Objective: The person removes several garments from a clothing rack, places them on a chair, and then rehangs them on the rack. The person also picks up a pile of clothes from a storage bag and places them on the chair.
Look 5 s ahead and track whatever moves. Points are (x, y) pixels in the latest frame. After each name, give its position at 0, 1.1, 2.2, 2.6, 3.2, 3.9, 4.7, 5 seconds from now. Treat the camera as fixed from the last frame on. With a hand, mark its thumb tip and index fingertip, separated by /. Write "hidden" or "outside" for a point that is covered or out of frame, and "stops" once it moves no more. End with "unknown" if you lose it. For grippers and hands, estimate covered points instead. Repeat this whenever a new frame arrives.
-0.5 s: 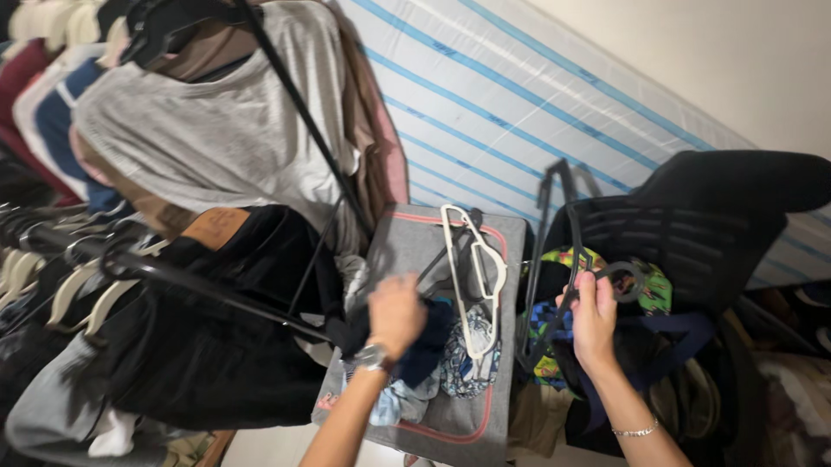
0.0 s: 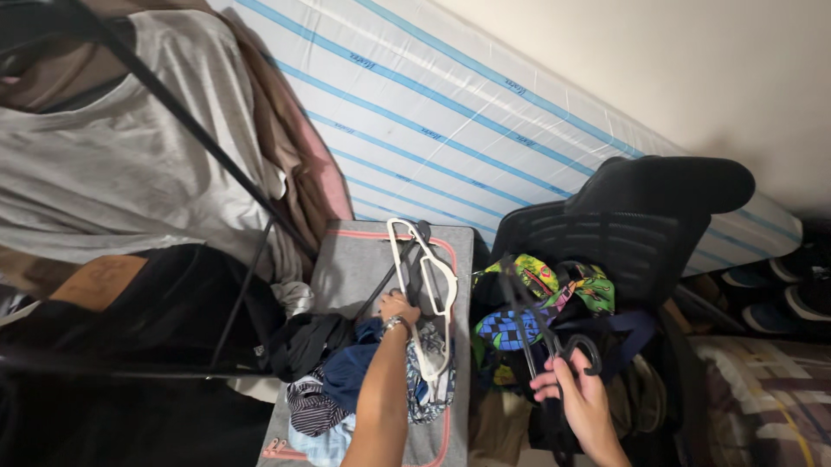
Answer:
black plastic hanger: (545, 353) (461, 296) outside outside outside outside outside outside
white hanger bunch: (423, 296) (350, 318) outside outside outside outside outside outside
left hand: (421, 306)/(392, 291) (356, 330)/(372, 330) outside outside outside outside outside unknown
right hand: (558, 359)/(550, 362) (483, 330)/(471, 299) outside outside outside outside outside outside

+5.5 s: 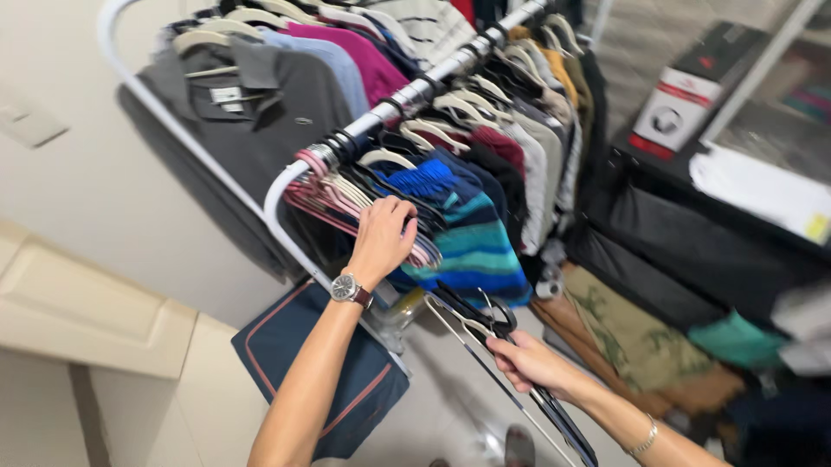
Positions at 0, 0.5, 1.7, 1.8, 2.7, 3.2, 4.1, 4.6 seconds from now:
black plastic hanger: (519, 366) (512, 317) (499, 288) (489, 276) (393, 200) (384, 200) (388, 197) hidden
white hanger bunch: (500, 370) (495, 329) (485, 302) (474, 288) (411, 234) (402, 234) (382, 213) hidden
bunch of pink and cream hangers: (357, 214) (358, 243) (359, 246) (360, 248) (366, 248) (366, 249) (366, 226) (354, 210)
left hand: (414, 223)/(412, 216) (380, 215)/(373, 209) (368, 212)/(367, 175) (368, 212)/(366, 176) (356, 218)/(355, 202) (356, 222)/(357, 208) (405, 249)/(402, 239) (521, 320)/(527, 304)
right hand: (490, 341)/(505, 359) (484, 311)/(499, 320) (458, 270)/(469, 281) (440, 256)/(454, 268) (355, 184)/(367, 197) (348, 191)/(357, 200) (414, 221)/(408, 196) (537, 298)/(536, 284)

